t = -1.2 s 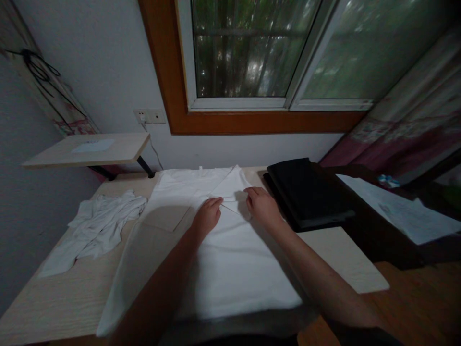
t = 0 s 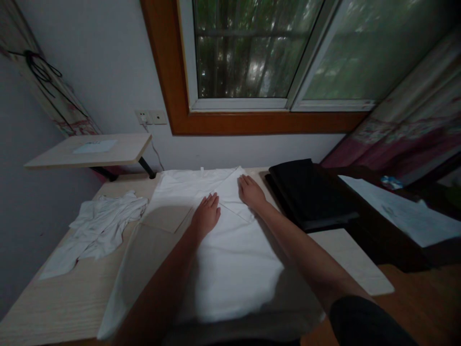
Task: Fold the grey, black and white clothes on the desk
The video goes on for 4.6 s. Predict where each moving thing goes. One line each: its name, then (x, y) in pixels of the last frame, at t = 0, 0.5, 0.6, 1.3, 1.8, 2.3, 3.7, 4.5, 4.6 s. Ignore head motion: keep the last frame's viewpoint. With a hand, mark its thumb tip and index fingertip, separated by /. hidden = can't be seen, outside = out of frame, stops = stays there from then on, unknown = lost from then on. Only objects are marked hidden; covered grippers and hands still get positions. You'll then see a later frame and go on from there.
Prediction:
right hand: (242, 187)/(240, 178) (261, 220)/(251, 215) (261, 219)/(252, 215) (256, 220)/(255, 220) (238, 199)/(234, 193) (242, 183)/(242, 176) (247, 179)/(246, 170) (245, 200)/(244, 190) (247, 202)/(246, 192)

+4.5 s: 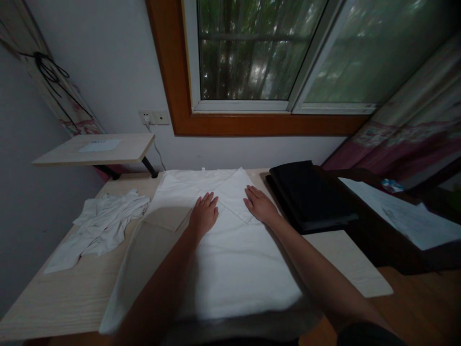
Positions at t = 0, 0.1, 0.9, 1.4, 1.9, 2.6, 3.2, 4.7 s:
white T-shirt: (210, 247) (210, 247) (210, 247) (211, 248) (212, 239) (210, 222) stops
left hand: (216, 209)/(219, 199) (216, 209)/(219, 199) (204, 229)/(209, 220) (156, 230)/(158, 221) (161, 221)/(162, 210) (165, 202)/(167, 193) (168, 201)/(169, 192) (168, 210)/(170, 200)
right hand: (246, 200)/(245, 190) (248, 202)/(246, 192) (258, 214)/(255, 202) (263, 214)/(258, 205) (263, 208)/(259, 201) (258, 192)/(255, 185) (257, 190)/(254, 182) (259, 201)/(256, 193)

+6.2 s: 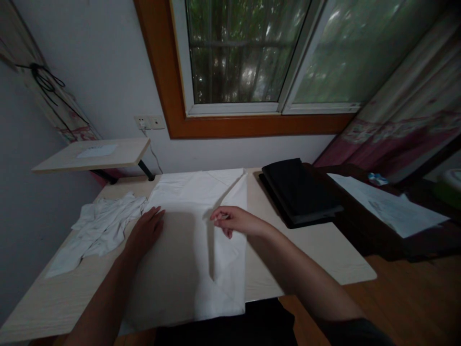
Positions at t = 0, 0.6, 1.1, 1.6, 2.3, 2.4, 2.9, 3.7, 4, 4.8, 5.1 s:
left hand: (162, 222)/(165, 212) (162, 221)/(165, 211) (164, 219)/(169, 209) (172, 209)/(175, 200) (205, 228)/(202, 229) (208, 230)/(204, 230) (221, 242)/(221, 243) (221, 247)/(223, 245) (222, 249)/(224, 246) (219, 241)/(218, 241) (196, 228)/(194, 224)
right hand: (215, 225)/(212, 223) (244, 197)/(245, 187) (244, 195)/(243, 185) (248, 189)/(247, 182) (249, 191)/(248, 184) (249, 190)/(249, 183) (239, 173)/(239, 169) (248, 179)/(247, 173) (243, 180)/(243, 171) (249, 175)/(248, 172) (241, 162)/(240, 160)

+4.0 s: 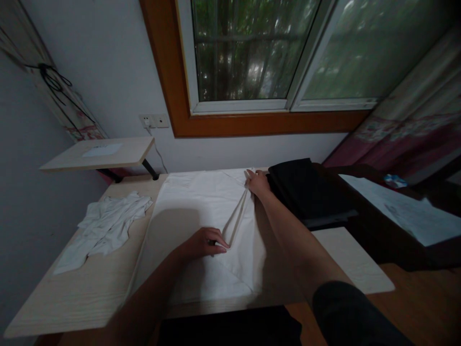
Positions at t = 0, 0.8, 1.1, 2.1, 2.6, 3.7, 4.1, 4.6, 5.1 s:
white T-shirt: (205, 224) (205, 223) (201, 223) (183, 227) (213, 223) (219, 222) (219, 223) (215, 224) (215, 224)
left hand: (226, 253)/(229, 249) (224, 245)/(223, 244) (200, 231)/(198, 227) (136, 250)/(137, 237) (175, 238)/(177, 231) (189, 207)/(188, 208) (187, 206)/(186, 207) (182, 204)/(181, 199) (182, 210)/(183, 200)
right hand: (249, 180)/(249, 171) (255, 175)/(254, 172) (246, 162)/(246, 159) (209, 201)/(209, 189) (236, 197)/(233, 187) (193, 266)/(189, 263) (188, 269)/(185, 264) (177, 268)/(172, 268) (187, 259)/(179, 257)

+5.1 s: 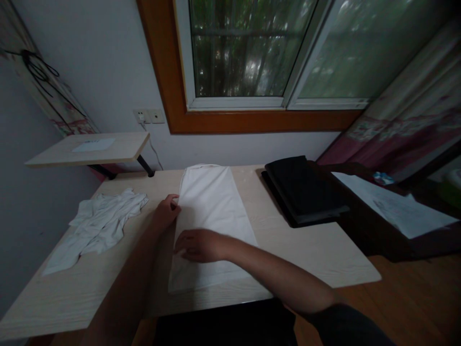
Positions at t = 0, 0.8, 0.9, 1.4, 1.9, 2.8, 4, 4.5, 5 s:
white T-shirt: (212, 220) (213, 223) (213, 227) (217, 241) (218, 240) (223, 252) stops
left hand: (178, 207)/(179, 197) (179, 212)/(178, 201) (179, 217)/(179, 207) (173, 255)/(179, 248) (183, 216)/(179, 200) (187, 214)/(187, 213) (196, 218)/(200, 209) (190, 214)/(190, 210) (188, 213)/(188, 211)
right hand: (184, 255)/(175, 254) (233, 203)/(228, 200) (235, 205)/(230, 203) (249, 238)/(243, 237) (241, 204)/(232, 195) (243, 208)/(243, 210) (230, 184)/(224, 179) (217, 168)/(213, 167) (220, 182)/(210, 178)

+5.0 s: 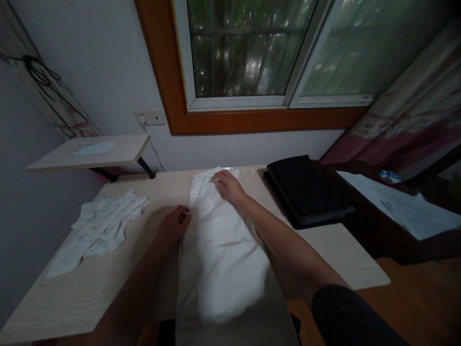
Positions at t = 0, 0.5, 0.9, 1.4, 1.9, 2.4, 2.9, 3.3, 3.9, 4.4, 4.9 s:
left hand: (189, 215)/(190, 213) (203, 188)/(201, 183) (210, 182)/(205, 181) (191, 177)/(190, 177) (194, 181)/(189, 177) (189, 185)/(183, 172) (211, 190)/(212, 180) (199, 183)/(196, 175) (207, 200)/(207, 190) (206, 202)/(204, 190) (201, 201)/(202, 192)
right hand: (221, 183)/(212, 180) (240, 210)/(235, 206) (241, 212)/(235, 207) (241, 213)/(235, 207) (241, 213)/(234, 208) (241, 213)/(234, 207) (241, 213)/(234, 207) (241, 212)/(234, 208) (222, 196)/(217, 190) (216, 180)/(216, 172) (228, 185)/(227, 177)

